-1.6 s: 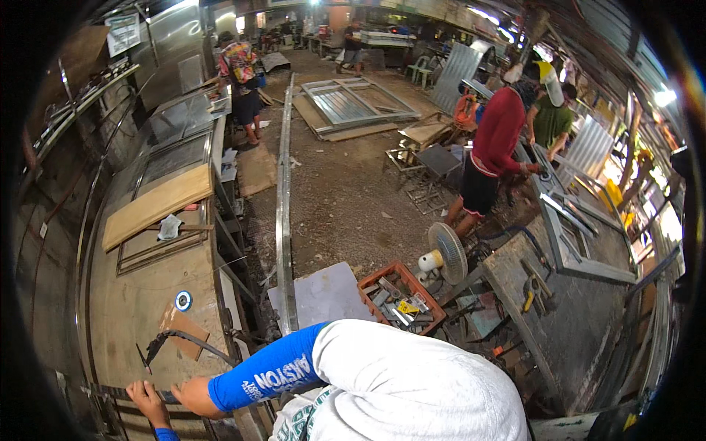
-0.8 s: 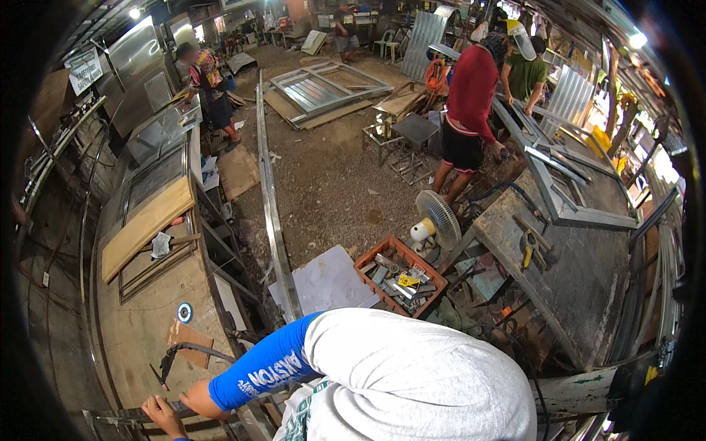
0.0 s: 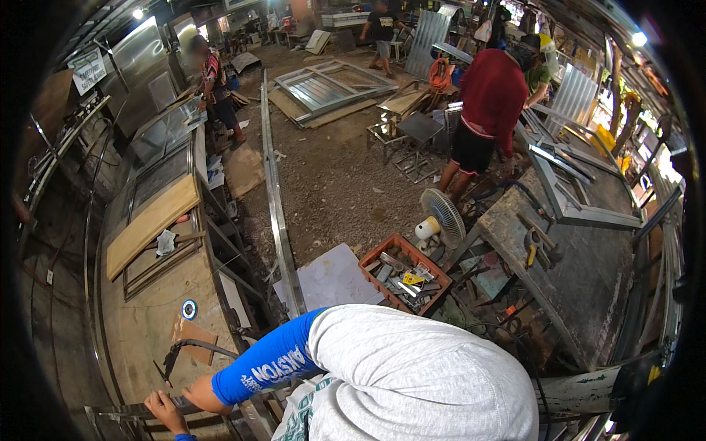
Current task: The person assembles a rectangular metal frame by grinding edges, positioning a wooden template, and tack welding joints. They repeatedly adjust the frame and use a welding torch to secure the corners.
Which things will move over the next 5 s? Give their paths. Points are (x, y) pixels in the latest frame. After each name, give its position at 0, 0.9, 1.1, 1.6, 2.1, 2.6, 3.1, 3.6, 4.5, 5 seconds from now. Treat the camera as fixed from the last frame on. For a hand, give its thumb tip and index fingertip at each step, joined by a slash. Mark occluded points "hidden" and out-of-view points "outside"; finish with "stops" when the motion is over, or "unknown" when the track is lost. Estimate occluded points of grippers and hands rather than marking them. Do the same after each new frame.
rectangular stainless steel tube frame: (141, 424) (139, 424) (139, 423) outside (171, 435) (174, 439) (173, 438) (174, 438) (200, 440) (193, 435)
left hand: (158, 391)/(163, 401) (156, 390)/(162, 400) (158, 389)/(164, 399) (163, 381)/(160, 381) (163, 368)/(166, 372) (162, 367)/(166, 372) (164, 367)/(167, 371) (165, 367)/(168, 372) (159, 374)/(162, 380) (158, 371)/(161, 379)
right hand: (223, 403)/(184, 387) (221, 403)/(184, 386) (223, 403)/(186, 385) (218, 397)/(195, 384) (217, 388)/(181, 371) (218, 386)/(180, 370) (215, 391)/(181, 369) (218, 387)/(182, 368) (237, 380)/(241, 386) (238, 374)/(236, 391)

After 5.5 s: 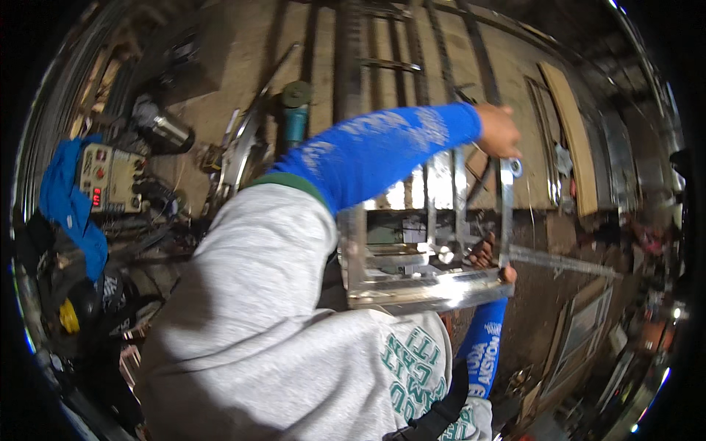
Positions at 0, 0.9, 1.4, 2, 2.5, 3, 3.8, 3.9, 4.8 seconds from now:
rectangular stainless steel tube frame: (417, 121) (426, 117) (424, 108) (423, 102) (435, 109) (441, 113) (443, 117) (444, 115) (442, 109)
left hand: (516, 160)/(505, 147) (534, 163)/(526, 151) (523, 158)/(517, 150) (517, 152)/(503, 143) (508, 147)/(499, 137) (506, 142)/(504, 135) (503, 146)/(499, 140) (503, 145)/(499, 140) (504, 139)/(499, 135)
right hand: (511, 269)/(488, 239) (529, 274)/(510, 231) (519, 269)/(503, 246) (511, 271)/(474, 244) (507, 270)/(455, 256) (507, 271)/(449, 259) (507, 269)/(447, 260) (505, 267)/(446, 259) (503, 261)/(435, 248)

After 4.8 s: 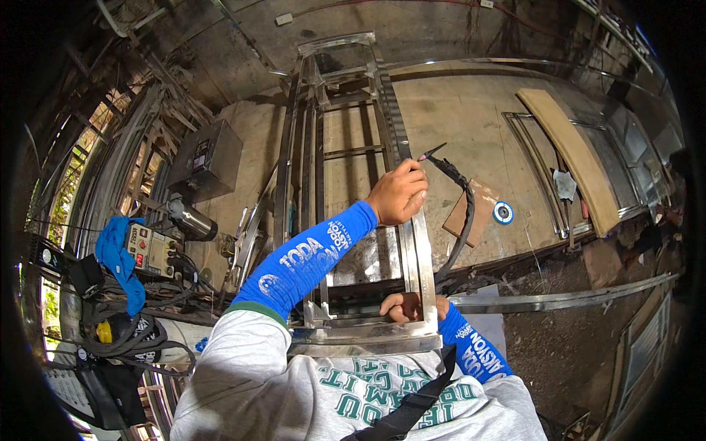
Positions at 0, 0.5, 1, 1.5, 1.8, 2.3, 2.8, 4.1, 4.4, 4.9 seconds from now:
right hand: (445, 317)/(380, 312) (427, 317)/(381, 313) (439, 316)/(380, 312) (432, 314)/(379, 311) (436, 314)/(380, 312) (432, 314)/(380, 311) (444, 316)/(379, 312) stops

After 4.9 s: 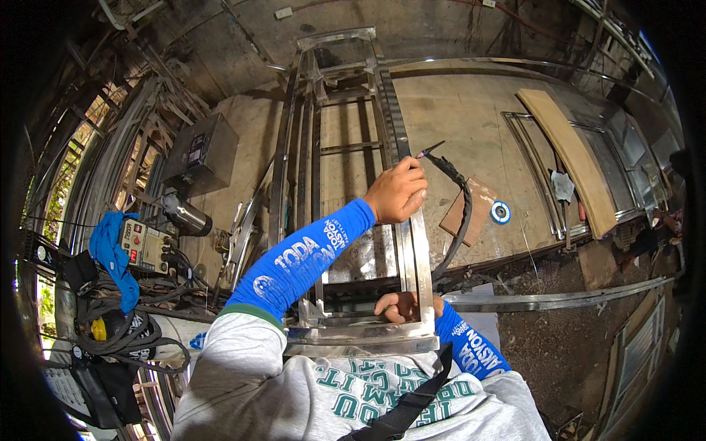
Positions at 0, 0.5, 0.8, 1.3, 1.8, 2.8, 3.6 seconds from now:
rectangular stainless steel tube frame: (345, 185) (358, 196) (359, 200) (356, 193) (354, 194) (349, 187) (348, 191)

